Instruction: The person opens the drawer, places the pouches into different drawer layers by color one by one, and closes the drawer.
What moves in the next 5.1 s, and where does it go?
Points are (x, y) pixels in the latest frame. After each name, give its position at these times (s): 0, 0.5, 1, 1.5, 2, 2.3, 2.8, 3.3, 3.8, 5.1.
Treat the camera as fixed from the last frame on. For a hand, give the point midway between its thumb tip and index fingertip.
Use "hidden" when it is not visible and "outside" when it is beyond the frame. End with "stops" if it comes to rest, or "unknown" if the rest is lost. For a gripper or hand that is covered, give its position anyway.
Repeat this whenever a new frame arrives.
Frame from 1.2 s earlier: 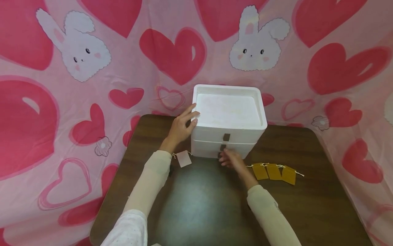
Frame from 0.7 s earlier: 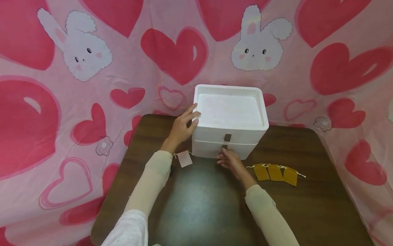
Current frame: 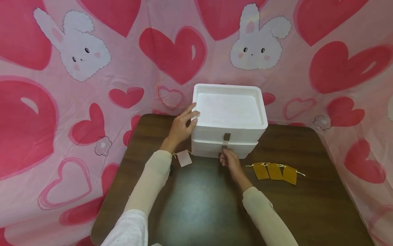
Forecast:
white drawer with brown pull tab: (223, 150) (224, 150) (225, 155) (226, 159) stops
right hand: (224, 154) (225, 163) (226, 173) (227, 181) (226, 184) (225, 184) (223, 185) (235, 185) (256, 184) (260, 172)

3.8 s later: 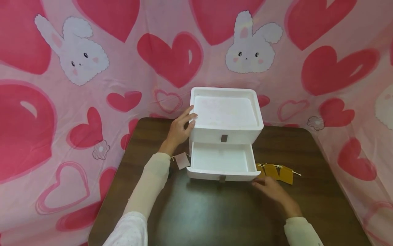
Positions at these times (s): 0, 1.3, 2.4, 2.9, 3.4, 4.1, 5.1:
pair of yellow drawstring pouches: (266, 171) (266, 171) (267, 170) (265, 168) (263, 166) (262, 159) (252, 150)
right hand: (253, 184) (257, 172) (258, 173) (262, 173) (264, 162) (264, 152) (250, 148)

